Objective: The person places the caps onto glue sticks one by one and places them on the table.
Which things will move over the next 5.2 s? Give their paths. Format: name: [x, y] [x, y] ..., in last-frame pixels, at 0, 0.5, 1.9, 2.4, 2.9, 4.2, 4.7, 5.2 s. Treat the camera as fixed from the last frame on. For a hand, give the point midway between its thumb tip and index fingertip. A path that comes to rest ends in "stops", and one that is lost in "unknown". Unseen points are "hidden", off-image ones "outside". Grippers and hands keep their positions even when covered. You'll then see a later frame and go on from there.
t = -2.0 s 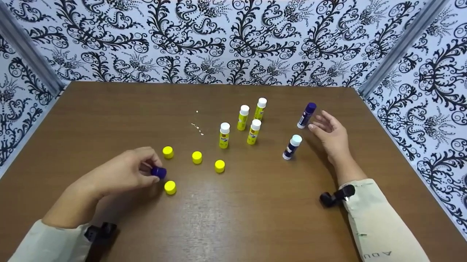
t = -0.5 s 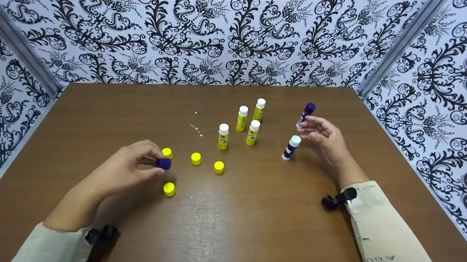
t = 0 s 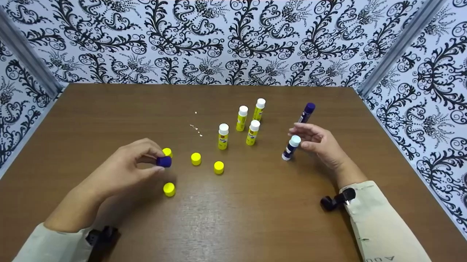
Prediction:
purple cap: [164, 162] [165, 160] [190, 149] [199, 144] [205, 141] [222, 137] [226, 140] [229, 144]
purple glue stick: [291, 148] [291, 148] [291, 148] [287, 149] [281, 147] [253, 145] [248, 147] [250, 148]
left hand: [165, 168] [166, 168] [191, 155] [200, 151] [207, 148] [224, 144] [227, 147] [230, 149]
right hand: [297, 136] [294, 143] [289, 151] [286, 152] [278, 150] [251, 147] [246, 150] [246, 153]

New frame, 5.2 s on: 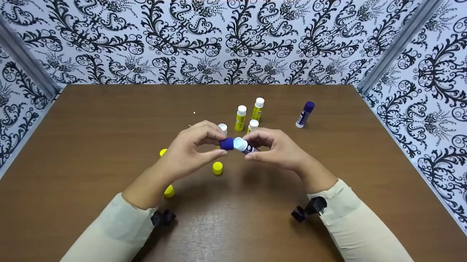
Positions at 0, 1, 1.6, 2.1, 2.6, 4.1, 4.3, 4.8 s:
purple cap: [227, 144] [230, 148] [230, 150] [231, 151] [233, 152] stops
left hand: [228, 150] [230, 154] [231, 155] [232, 156] [233, 157] stops

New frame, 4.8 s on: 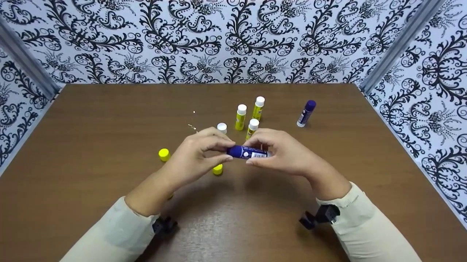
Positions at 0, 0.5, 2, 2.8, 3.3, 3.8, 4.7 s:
purple cap: [235, 151] [236, 149] [260, 121] [309, 83] [327, 78] [335, 82] [329, 97]
purple glue stick: [254, 154] [257, 151] [279, 124] [309, 98] [323, 93] [328, 97] [322, 110]
left hand: [236, 155] [235, 155] [200, 155] [194, 156] [188, 161] [190, 169] [186, 181]
right hand: [246, 160] [249, 157] [271, 127] [308, 97] [324, 91] [331, 95] [324, 108]

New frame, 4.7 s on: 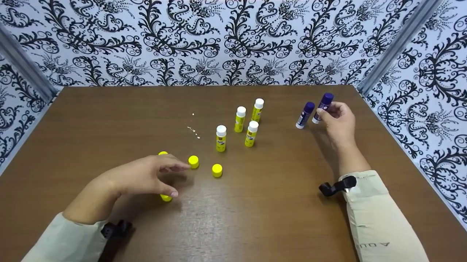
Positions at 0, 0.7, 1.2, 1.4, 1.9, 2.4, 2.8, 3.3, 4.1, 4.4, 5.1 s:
purple cap: [328, 98] [324, 104] [321, 107] stops
purple glue stick: [321, 111] [317, 117] [313, 119] [313, 120] stops
yellow cap: [166, 196] [166, 196] [166, 196] [166, 196] [167, 194] [168, 195] [168, 195] [168, 195] [170, 194] [172, 193] [176, 190]
left hand: [186, 184] [180, 200] [177, 203] [177, 205] [173, 206] [170, 204] [170, 203] [170, 204] [171, 202] [172, 201] [177, 197]
right hand: [323, 110] [320, 115] [317, 118] [316, 119] [315, 119] [315, 119] [315, 119] [315, 119] [316, 116] [317, 114] [323, 109]

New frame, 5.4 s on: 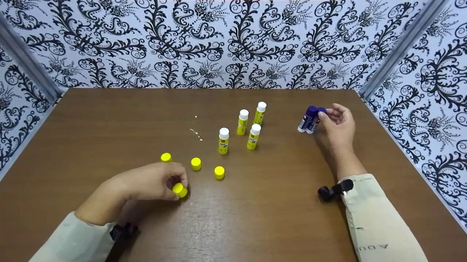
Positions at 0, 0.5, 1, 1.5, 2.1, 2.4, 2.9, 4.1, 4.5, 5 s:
yellow cap: [180, 190] [183, 185] [187, 181] [190, 174] [190, 170] [190, 169] [191, 167] stops
left hand: [180, 197] [184, 191] [189, 186] [193, 180] [194, 175] stops
right hand: [328, 111] [333, 107] [332, 102] [323, 100] [306, 103] [295, 107] [279, 116] [252, 138] stops

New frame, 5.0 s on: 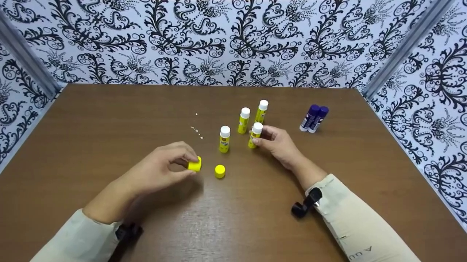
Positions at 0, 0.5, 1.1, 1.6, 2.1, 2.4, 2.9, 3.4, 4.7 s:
yellow cap: [194, 166] [194, 166] [195, 166] [195, 166] [196, 166] [197, 166] [203, 163] [214, 154] [227, 133]
left hand: [197, 173] [197, 172] [198, 173] [198, 172] [199, 172] [200, 172] [206, 169] [218, 159] [233, 140]

